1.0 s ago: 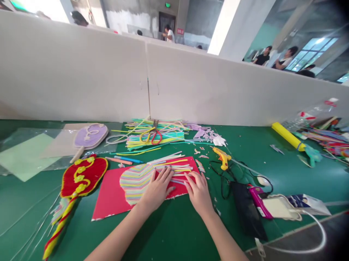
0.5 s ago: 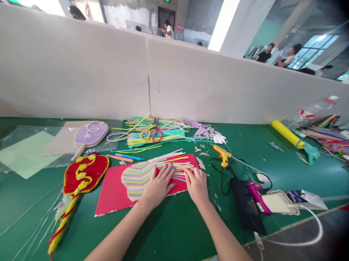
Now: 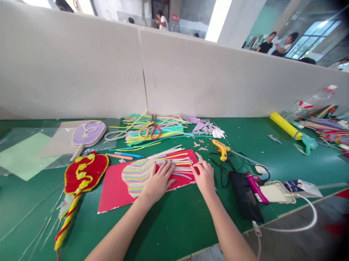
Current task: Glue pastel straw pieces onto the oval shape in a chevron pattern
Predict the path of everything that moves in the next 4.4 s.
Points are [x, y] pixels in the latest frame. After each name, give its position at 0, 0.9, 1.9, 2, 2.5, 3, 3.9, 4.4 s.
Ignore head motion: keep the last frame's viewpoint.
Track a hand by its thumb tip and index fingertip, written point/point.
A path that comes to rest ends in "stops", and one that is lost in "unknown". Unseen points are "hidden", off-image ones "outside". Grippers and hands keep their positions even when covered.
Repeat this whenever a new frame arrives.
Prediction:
left hand: [175, 178]/[176, 166] [186, 179]/[185, 166] unknown
right hand: [193, 167]/[193, 168] [193, 161]/[194, 165] [194, 161]/[194, 164] [194, 161]/[194, 164] [193, 161]/[193, 164] [193, 161]/[193, 164] [192, 167]/[190, 167] [185, 187]/[187, 169]

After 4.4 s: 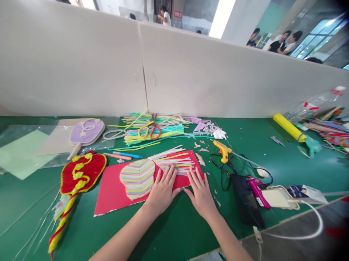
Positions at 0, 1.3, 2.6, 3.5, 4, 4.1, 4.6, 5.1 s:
right hand: [184, 189]/[187, 171] [191, 164]/[192, 167] [191, 164]/[191, 168] [193, 167]/[190, 167] [193, 166]/[191, 167] [193, 166]/[191, 166] [194, 169]/[189, 168] [196, 169]/[188, 166]

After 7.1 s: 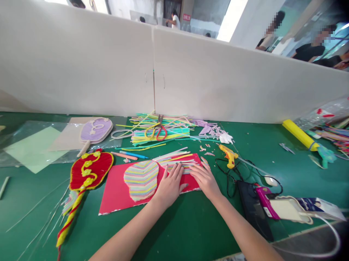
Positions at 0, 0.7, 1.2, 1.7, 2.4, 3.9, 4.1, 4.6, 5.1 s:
left hand: [187, 183]/[184, 169] [188, 182]/[186, 168] [186, 182]/[186, 168] [187, 183]/[186, 168] [187, 186]/[188, 170] [187, 186]/[187, 170] [185, 183]/[186, 169] [182, 177]/[180, 164] [181, 178]/[180, 164]
right hand: [194, 175]/[188, 174] [199, 169]/[193, 164] [192, 161]/[191, 163] [194, 167]/[191, 164] [195, 174]/[188, 165] [192, 176]/[189, 162] [193, 174]/[188, 163] [193, 174]/[188, 162] [210, 165]/[209, 160]

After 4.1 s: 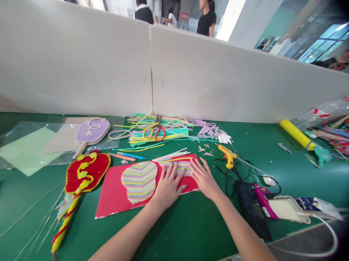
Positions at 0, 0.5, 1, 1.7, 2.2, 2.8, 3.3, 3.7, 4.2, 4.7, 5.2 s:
left hand: [184, 184]/[185, 170] [181, 179]/[178, 164] [179, 179]/[178, 165] [179, 179]/[178, 165] [179, 179]/[178, 165] [188, 202]/[193, 194] [179, 205]/[186, 199] [173, 193]/[177, 187] [167, 187]/[171, 178] [167, 185]/[172, 179] [167, 176]/[170, 178]
right hand: [192, 175]/[187, 164] [192, 175]/[187, 163] [209, 166]/[207, 161] [208, 151]/[210, 148] [191, 172]/[189, 160] [201, 171]/[197, 167] [200, 172]/[198, 169] [185, 181]/[181, 169] [181, 185]/[176, 174] [185, 166]/[180, 157] [184, 168]/[181, 160]

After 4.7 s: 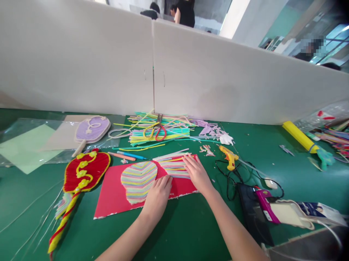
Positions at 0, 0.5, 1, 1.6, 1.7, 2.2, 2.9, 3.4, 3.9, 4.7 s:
bunch of pastel straw pieces: [176, 167] [176, 167] [176, 167] [176, 167] [176, 167] [178, 168] [191, 172] [192, 172] [192, 173] [198, 174]
left hand: [167, 186]/[173, 179] [167, 176]/[171, 179] [166, 176]/[170, 178] [136, 170]/[138, 170] [131, 170]/[133, 169] [127, 170]/[130, 168] stops
right hand: [186, 167]/[181, 158] [185, 169]/[181, 160] [185, 169]/[181, 160] [173, 155]/[171, 154] [170, 155]/[168, 154] [172, 160]/[171, 156] [190, 158]/[189, 158] [198, 158]/[195, 157] [204, 167]/[205, 168] [215, 165]/[214, 166]

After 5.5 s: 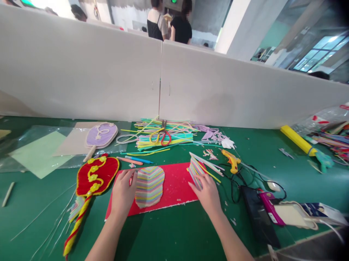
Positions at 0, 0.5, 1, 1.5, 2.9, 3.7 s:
pastel chevron-striped oval: [149, 187] [149, 187] [149, 187] [149, 187] [163, 194] [181, 185]
bunch of pastel straw pieces: [203, 172] [204, 169] [206, 167] [214, 175] stops
red rectangular board: [161, 188] [161, 189] [164, 191] [167, 190] [175, 196] [173, 191]
left hand: [136, 173]/[139, 171] [136, 173]/[139, 171] [132, 172]/[133, 170] [136, 174]/[137, 171] [154, 182]/[150, 176] [150, 188]/[151, 178]
right hand: [192, 182]/[193, 177] [200, 180]/[195, 177] [201, 180]/[197, 174] [196, 191]/[192, 178] [173, 189]/[173, 183] [189, 190]/[186, 183]

